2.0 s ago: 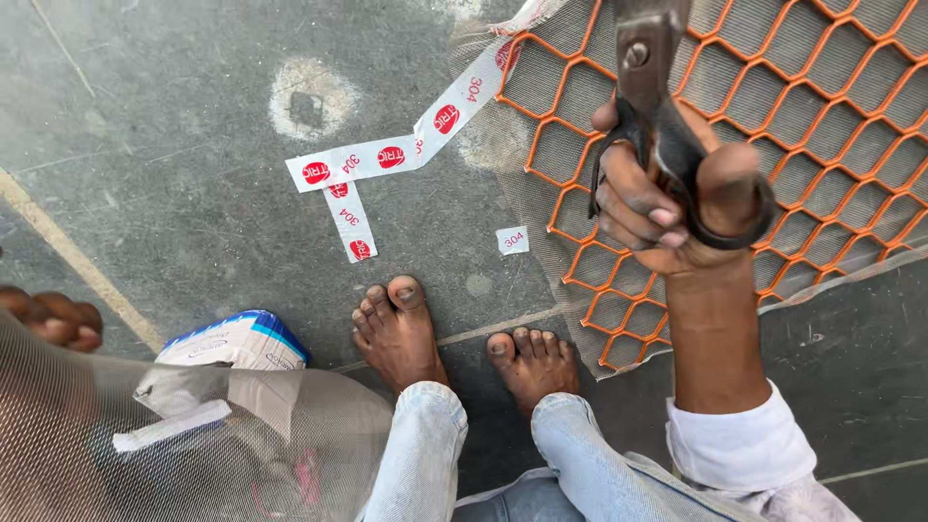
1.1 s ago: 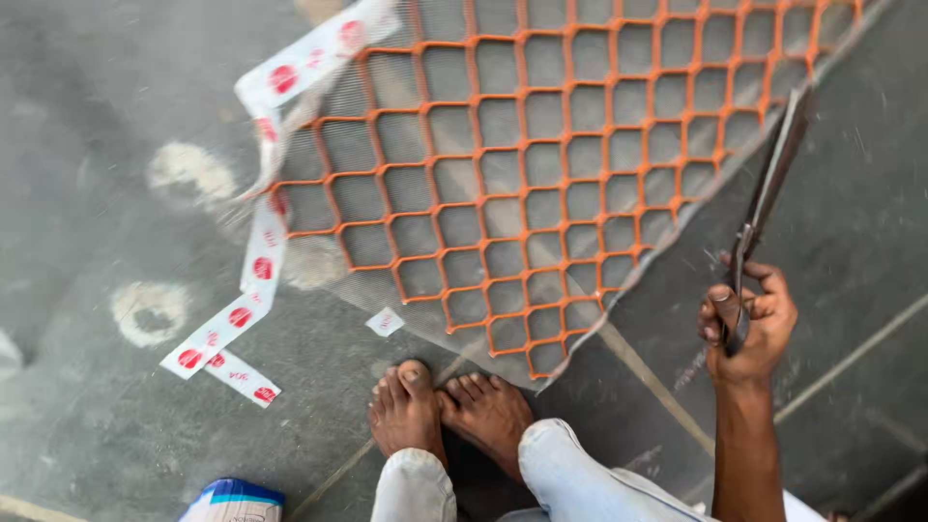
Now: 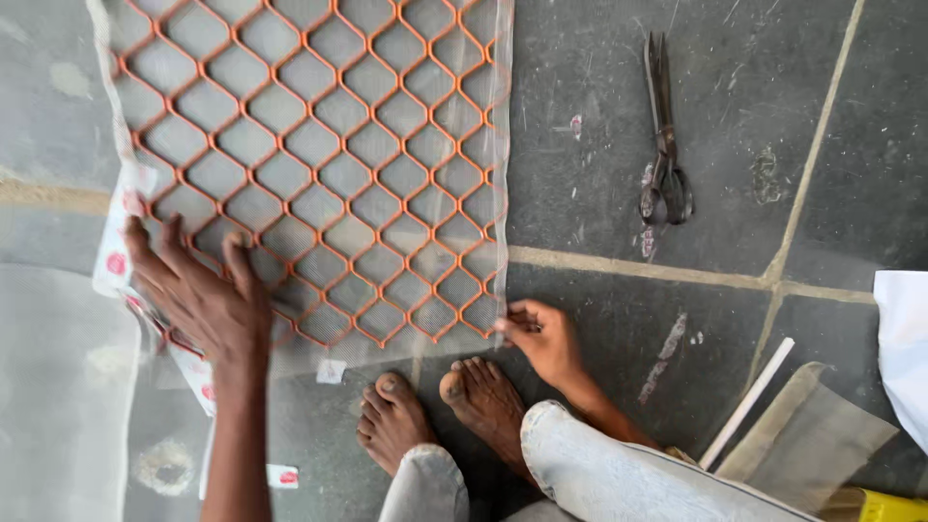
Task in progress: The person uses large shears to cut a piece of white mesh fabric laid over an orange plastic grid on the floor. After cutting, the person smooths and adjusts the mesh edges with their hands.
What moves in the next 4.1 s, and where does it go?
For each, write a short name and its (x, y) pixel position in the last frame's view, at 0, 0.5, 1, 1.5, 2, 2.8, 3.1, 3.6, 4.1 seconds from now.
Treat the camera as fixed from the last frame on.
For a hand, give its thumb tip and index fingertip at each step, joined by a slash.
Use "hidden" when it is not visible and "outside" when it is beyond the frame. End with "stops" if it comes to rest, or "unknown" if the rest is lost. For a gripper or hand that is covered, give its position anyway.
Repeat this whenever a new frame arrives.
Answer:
orange grid with mesh backing: (319, 160) (377, 126) (387, 140) (382, 140) (390, 127) (380, 130) (375, 137) (386, 141) (387, 154)
left hand: (261, 228)/(195, 212) (352, 224)/(307, 188) (420, 239)/(380, 198) (417, 244)/(374, 205) (421, 243)/(380, 203) (561, 222)/(551, 171) (566, 218)/(548, 168) (562, 236)/(550, 192) (554, 225)/(550, 184)
right hand: (502, 320)/(502, 313) (588, 243)/(610, 207) (512, 312)/(529, 268) (639, 317)/(592, 324) (596, 229)/(606, 196) (565, 275)/(579, 257) (584, 276)/(605, 247) (556, 269)/(581, 245) (555, 277)/(582, 264)

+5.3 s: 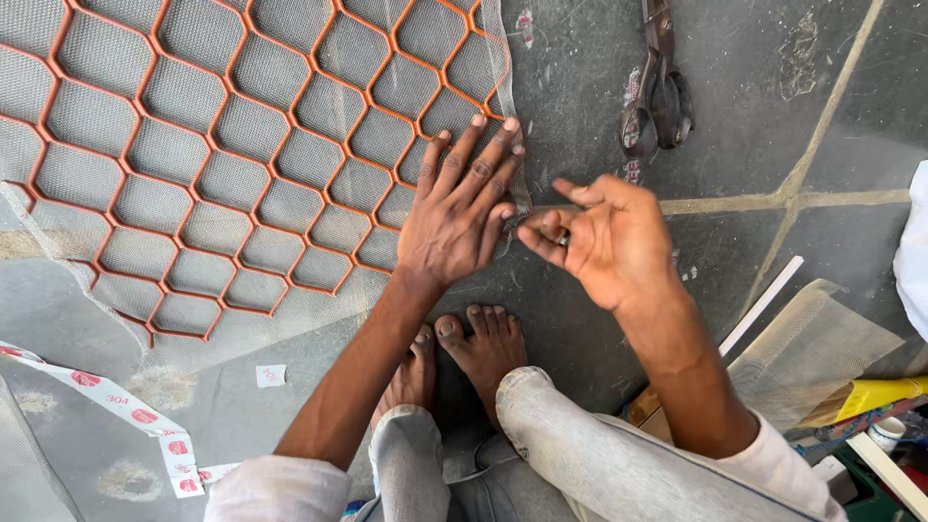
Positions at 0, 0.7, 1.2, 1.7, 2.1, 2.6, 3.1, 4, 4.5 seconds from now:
orange grid with mesh backing: (254, 145) (260, 150) (270, 158) (288, 161) (270, 157) (282, 162) (260, 149) (254, 162) (260, 175)
left hand: (514, 207)/(517, 149) (497, 193)/(493, 143) (494, 193)/(488, 145) (497, 190)/(491, 145) (497, 191)/(489, 145) (498, 194)/(489, 147) (497, 193)/(490, 147) (492, 195)/(490, 150) (474, 200)/(481, 151)
right hand: (587, 193)/(561, 188) (562, 226)/(578, 182) (524, 226)/(553, 187) (515, 215)/(549, 137) (514, 217)/(541, 127) (511, 220)/(553, 115) (515, 209)/(561, 99) (526, 219)/(564, 153) (488, 272)/(471, 255)

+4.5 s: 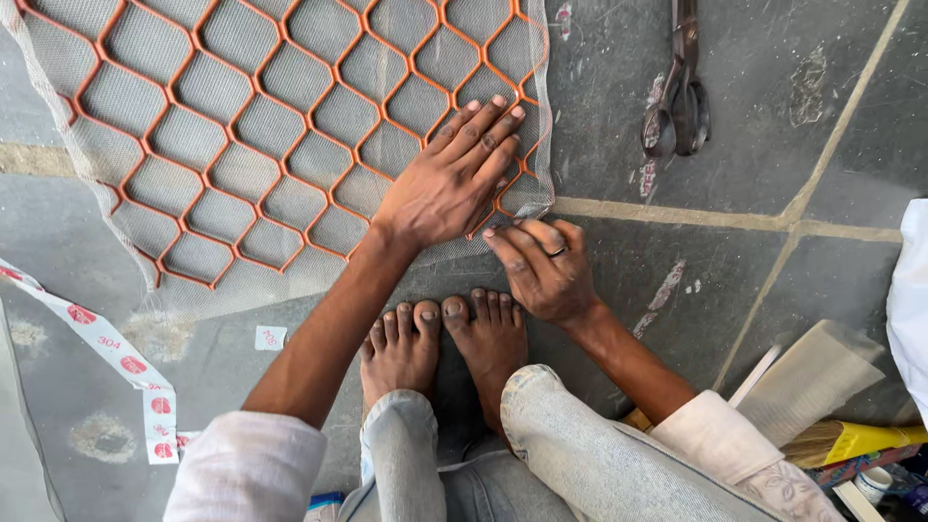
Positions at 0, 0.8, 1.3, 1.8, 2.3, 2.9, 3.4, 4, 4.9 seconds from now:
orange grid with mesh backing: (297, 123) (293, 97) outside outside (294, 54) (296, 77) (302, 81) (295, 79) (298, 97)
left hand: (498, 177)/(510, 129) (490, 172)/(498, 125) (486, 187)/(500, 139) (485, 155)/(483, 79) (479, 159)/(483, 85) (470, 154)/(498, 80) (495, 151)/(487, 86) (481, 137)/(485, 86) (486, 136)/(482, 95)
right hand: (503, 251)/(490, 229) (495, 241)/(488, 228) (489, 265)/(484, 256) (490, 242)/(485, 239) (490, 223)/(486, 225) (487, 263)/(498, 265) (494, 213)/(482, 209) (490, 214)/(508, 100) (504, 227)/(492, 185)

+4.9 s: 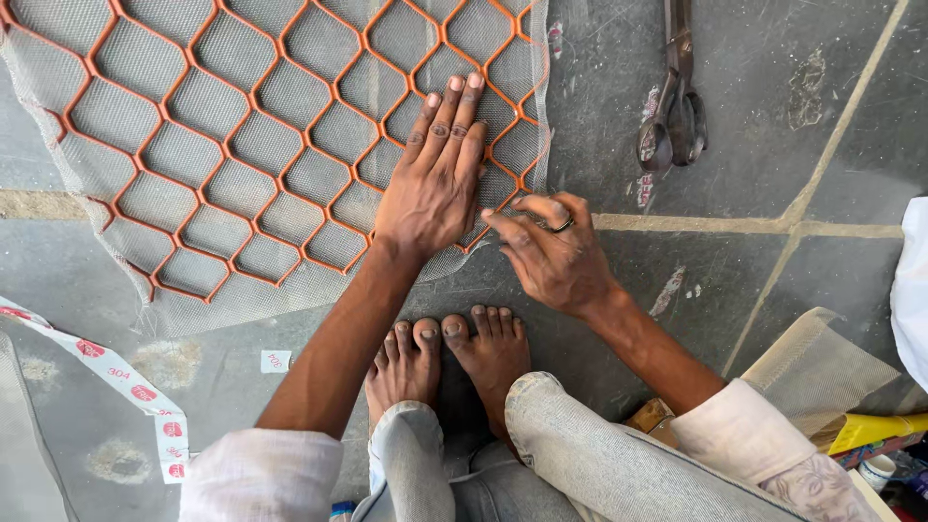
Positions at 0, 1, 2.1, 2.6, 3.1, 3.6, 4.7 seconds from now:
orange grid with mesh backing: (290, 130) (294, 141) (302, 136) (296, 89) (285, 26) (272, 6) outside
left hand: (480, 159)/(474, 118) (479, 164)/(477, 125) (477, 166)/(477, 128) (285, 283)/(271, 259) (258, 389)/(233, 378) (202, 426)/(166, 423) (163, 186)/(107, 155)
right hand: (501, 246)/(488, 209) (503, 224)/(528, 100) (485, 238)/(508, 110) (391, 126)/(361, 39) (411, 104)/(348, 40) (409, 113)/(351, 37) (375, 226)/(350, 108)

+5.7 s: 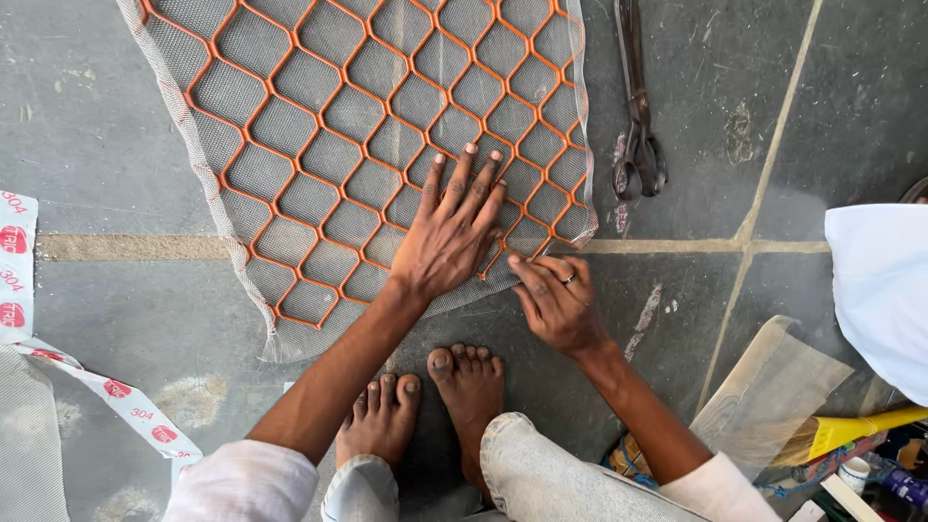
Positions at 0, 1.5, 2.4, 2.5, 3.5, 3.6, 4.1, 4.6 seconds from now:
orange grid with mesh backing: (384, 138) (377, 157) (375, 156) (375, 153) (372, 150) (369, 152) (366, 153) (376, 156)
left hand: (503, 231)/(502, 178) (510, 237)/(518, 185) stops
right hand: (516, 285)/(514, 260) (497, 251)/(522, 156) (503, 273)/(521, 166) (500, 277)/(521, 170) (535, 273)/(541, 199) (532, 264)/(535, 194) (534, 249)/(527, 156) (512, 299)/(531, 261)

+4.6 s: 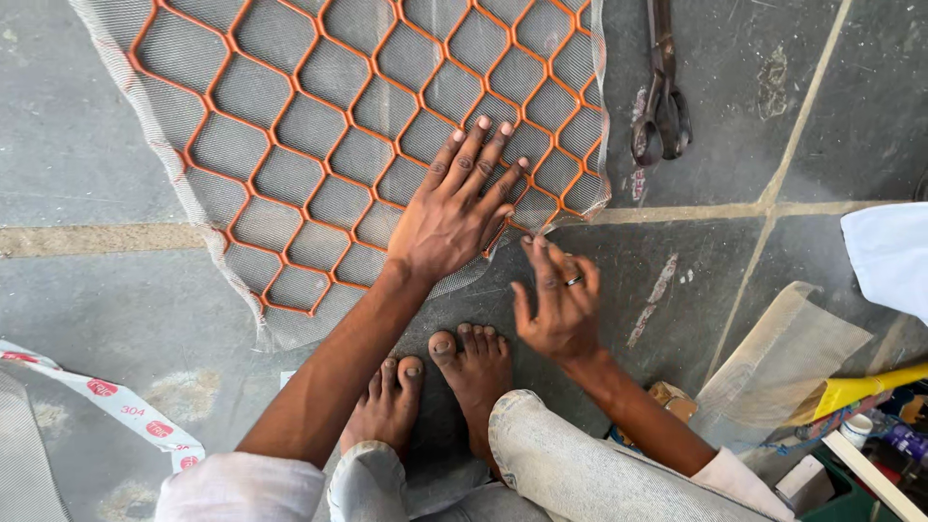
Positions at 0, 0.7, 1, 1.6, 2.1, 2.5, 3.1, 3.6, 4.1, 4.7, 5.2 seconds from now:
orange grid with mesh backing: (362, 123) (372, 129) (373, 131) (376, 135) (367, 130) (368, 130) (369, 137) (365, 139) (368, 144) (369, 145) (368, 138)
left hand: (518, 211)/(528, 156) (491, 200)/(496, 145) (466, 207)/(455, 153) (462, 200)/(455, 150) (463, 195)/(450, 134) (444, 196)/(435, 140) (443, 200)/(434, 144) stops
right hand: (518, 279)/(539, 240) (488, 288)/(520, 222) (463, 301)/(454, 278) (461, 279)/(455, 268) (456, 273)/(461, 270) (451, 253)/(459, 249) (449, 248)/(476, 186) (449, 304)/(454, 282) (440, 317)/(454, 279) (440, 311)/(465, 246) (441, 319)/(471, 264)

